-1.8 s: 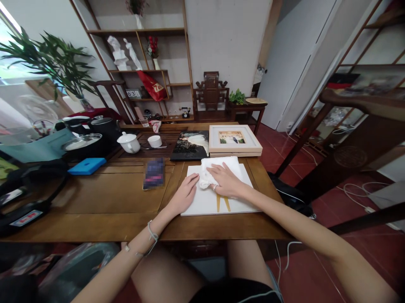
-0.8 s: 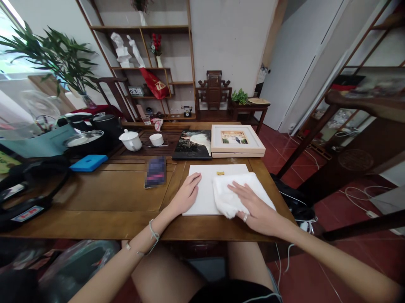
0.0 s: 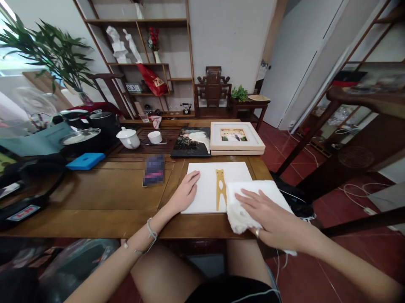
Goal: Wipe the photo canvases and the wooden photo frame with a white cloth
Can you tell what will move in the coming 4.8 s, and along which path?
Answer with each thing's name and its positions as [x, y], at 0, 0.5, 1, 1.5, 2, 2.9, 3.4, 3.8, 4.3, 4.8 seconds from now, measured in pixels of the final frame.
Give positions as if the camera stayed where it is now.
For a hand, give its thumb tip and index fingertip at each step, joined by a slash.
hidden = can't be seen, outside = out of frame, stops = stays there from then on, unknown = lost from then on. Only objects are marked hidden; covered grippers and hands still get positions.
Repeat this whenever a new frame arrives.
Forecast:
white cloth: [256, 208] [245, 169] [257, 206] [234, 168] [224, 174] [218, 203] [212, 167] [215, 166] [242, 178] [245, 184]
right hand: [256, 224]/[233, 207] [236, 173]/[231, 161] [258, 215]/[236, 204] [225, 167]/[223, 170] [216, 185]/[209, 180] [201, 230]/[199, 209] [201, 165]/[200, 167] [205, 167]/[206, 167] [232, 190]/[226, 177] [239, 196]/[225, 176]

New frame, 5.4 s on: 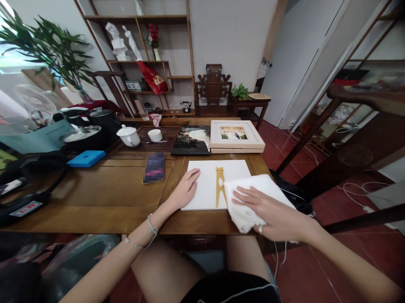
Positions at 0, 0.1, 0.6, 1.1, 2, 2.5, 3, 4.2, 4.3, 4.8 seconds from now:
white cloth: [256, 202] [255, 200] [243, 165] [252, 202] [231, 192] [229, 173] [226, 182] [223, 168] [218, 180] [220, 173]
right hand: [256, 221]/[232, 202] [255, 217]/[233, 199] [234, 174]/[226, 159] [243, 210]/[229, 194] [227, 208]/[211, 191] [220, 180]/[213, 173] [219, 188]/[211, 174] [208, 184]/[205, 175] [202, 203]/[199, 188] [205, 184]/[204, 174]

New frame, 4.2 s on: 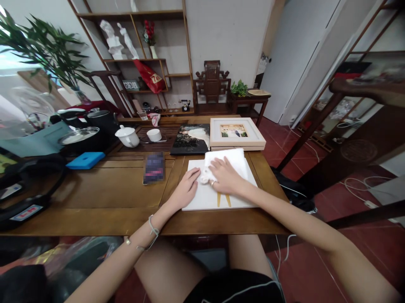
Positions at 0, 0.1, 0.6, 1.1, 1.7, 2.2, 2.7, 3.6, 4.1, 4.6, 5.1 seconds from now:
white cloth: [223, 167] [219, 179] [221, 172] [218, 169] [219, 160] [236, 165] [211, 162] [233, 164] [237, 188] [235, 177] [229, 168]
right hand: [209, 183]/[205, 175] [204, 203]/[200, 188] [205, 184]/[205, 173] [207, 164]/[208, 168] [216, 155]/[213, 156] [229, 161]/[225, 163] [202, 160]/[205, 165] [223, 160]/[220, 160] [233, 193]/[223, 185] [229, 181]/[221, 173] [221, 164]/[215, 162]

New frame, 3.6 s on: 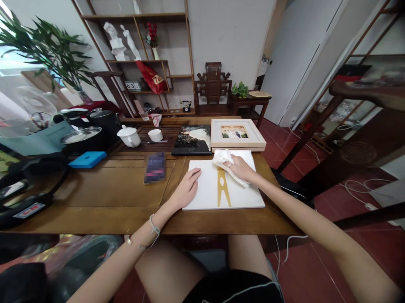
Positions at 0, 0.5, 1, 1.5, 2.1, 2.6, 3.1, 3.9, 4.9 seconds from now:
white cloth: [234, 165] [238, 188] [236, 177] [230, 169] [229, 188] [233, 173] [232, 176] [230, 181] [220, 191]
right hand: [224, 161]/[221, 161] [234, 193]/[224, 185] [230, 181]/[222, 174] [222, 164]/[216, 163] [223, 190]/[213, 180] [225, 178]/[218, 170] unknown

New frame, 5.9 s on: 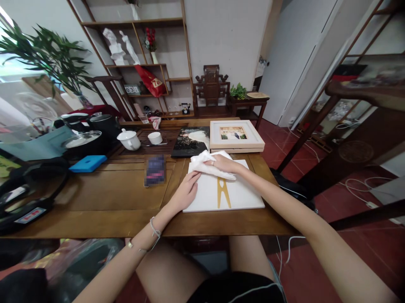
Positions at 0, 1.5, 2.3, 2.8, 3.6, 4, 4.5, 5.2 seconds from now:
white cloth: [213, 164] [236, 195] [231, 192] [229, 167] [221, 178] [219, 183] [209, 165] [242, 175]
right hand: [207, 162]/[207, 165] [232, 213]/[217, 194] [228, 208]/[215, 194] [217, 169]/[215, 160] [205, 199]/[204, 179] [209, 187]/[207, 179] [200, 165]/[200, 169] [231, 189]/[224, 175]

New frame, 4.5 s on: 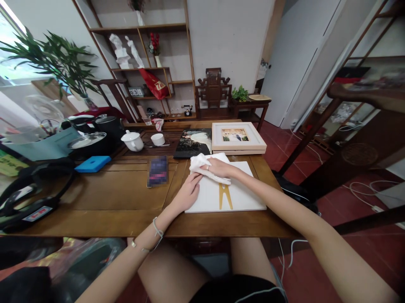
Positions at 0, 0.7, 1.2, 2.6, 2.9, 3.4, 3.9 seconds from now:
white cloth: [211, 167] [244, 176] [243, 173] [224, 188] [226, 171] [222, 186] [207, 165]
right hand: [202, 166]/[202, 170] [233, 190]/[225, 176] [235, 181]/[226, 169] [216, 204]/[207, 186] [212, 185]/[209, 171] [210, 199]/[205, 181] [197, 166]/[200, 170]

